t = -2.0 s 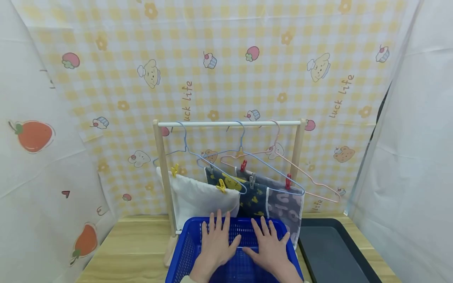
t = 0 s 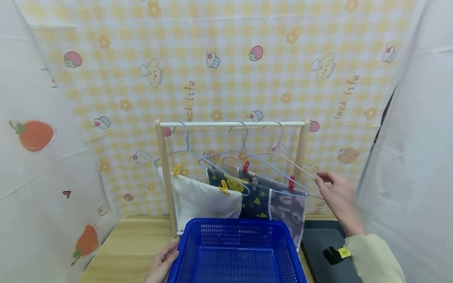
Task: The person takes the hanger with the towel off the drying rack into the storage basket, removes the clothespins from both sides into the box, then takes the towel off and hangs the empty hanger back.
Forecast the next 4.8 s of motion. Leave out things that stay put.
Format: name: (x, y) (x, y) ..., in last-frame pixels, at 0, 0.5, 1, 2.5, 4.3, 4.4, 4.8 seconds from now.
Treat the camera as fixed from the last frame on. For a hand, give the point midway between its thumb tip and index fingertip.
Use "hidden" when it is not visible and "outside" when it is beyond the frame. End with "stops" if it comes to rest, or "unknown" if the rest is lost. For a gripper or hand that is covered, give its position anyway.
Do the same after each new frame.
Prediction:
pink wire hanger: (277, 153) (277, 154) (277, 154) (337, 147) hidden hidden (333, 160)
gray towel with pink letters: (285, 208) (284, 208) (284, 208) (316, 211) hidden hidden (303, 235)
red clothespin: (292, 183) (292, 183) (291, 184) (350, 187) hidden hidden (351, 209)
red clothespin: (246, 167) (246, 167) (245, 167) (291, 160) hidden hidden (268, 186)
right hand: (315, 176) (304, 174) (303, 174) (375, 178) unknown

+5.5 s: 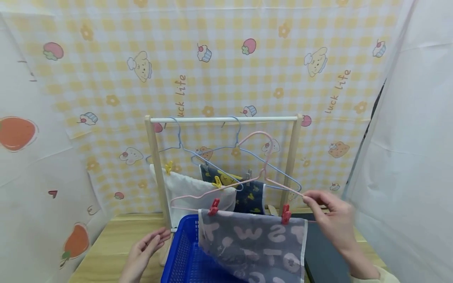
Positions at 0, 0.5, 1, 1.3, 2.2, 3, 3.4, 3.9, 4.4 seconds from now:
pink wire hanger: (263, 177) (248, 194) (247, 203) (246, 208) (246, 215) (246, 216) (246, 216) (241, 210) (242, 213)
gray towel with pink letters: (253, 247) (242, 257) (240, 264) (239, 268) (240, 272) stops
red clothespin: (286, 214) (272, 229) (270, 242) (269, 247) (271, 255) (271, 256) (271, 257) (269, 249) (276, 232)
red clothespin: (214, 208) (205, 225) (206, 236) (206, 242) (207, 253) (208, 252) (208, 252) (204, 248) (204, 250)
left hand: (160, 233) (159, 229) (165, 239) (169, 243) (170, 251) (171, 250) (171, 250) (167, 248) (168, 247)
right hand: (303, 199) (285, 214) (281, 224) (279, 230) (276, 234) (263, 251) (264, 252) (266, 241) (276, 223)

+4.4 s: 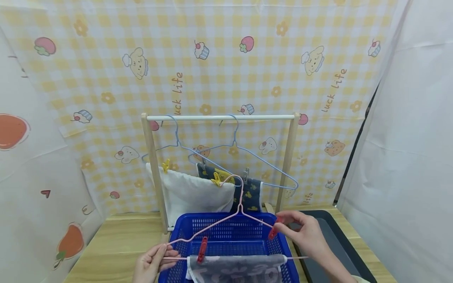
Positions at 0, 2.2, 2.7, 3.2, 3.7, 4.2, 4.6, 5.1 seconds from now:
red clothespin: (274, 230) hidden hidden (316, 263) stops

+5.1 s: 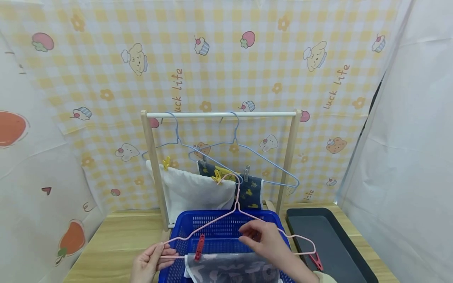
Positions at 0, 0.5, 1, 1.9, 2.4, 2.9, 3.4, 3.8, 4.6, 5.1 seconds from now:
gray towel with pink letters: (233, 269) (230, 271) (225, 272) (224, 272) (231, 270) stops
red clothespin: (200, 247) (200, 247) (200, 248) (201, 250) (225, 236) (263, 231) (295, 233) (307, 236) (325, 246) (330, 255)
right hand: (236, 237) (208, 243) (199, 244) (199, 244) (222, 235) (260, 227) (291, 226) (302, 231) (321, 242) (327, 254)

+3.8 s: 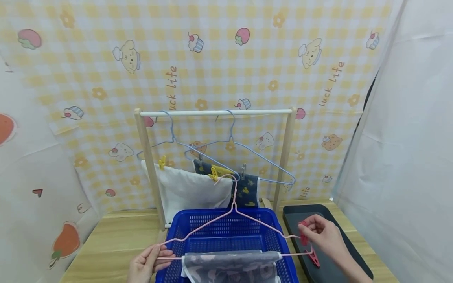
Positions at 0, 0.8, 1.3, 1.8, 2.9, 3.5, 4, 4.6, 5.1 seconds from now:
red clothespin: (304, 233) (322, 242) (326, 251) (324, 255) (321, 253) (322, 254) stops
right hand: (299, 228) (317, 239) (323, 251) (322, 254) (320, 253) (304, 263) (275, 258) (272, 254) (268, 270)

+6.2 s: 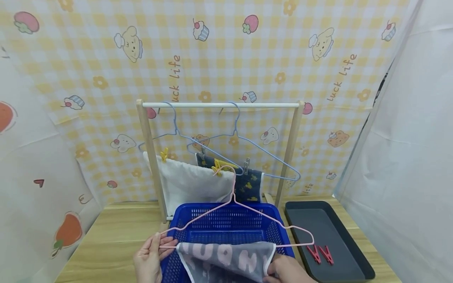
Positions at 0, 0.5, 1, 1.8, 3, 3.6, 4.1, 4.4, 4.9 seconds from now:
gray towel with pink letters: (226, 263) (228, 264) (225, 264) (226, 263) (228, 261) (229, 260) (226, 261) (225, 253) (221, 268)
right hand: outside (269, 262) (260, 282) (259, 278) unknown

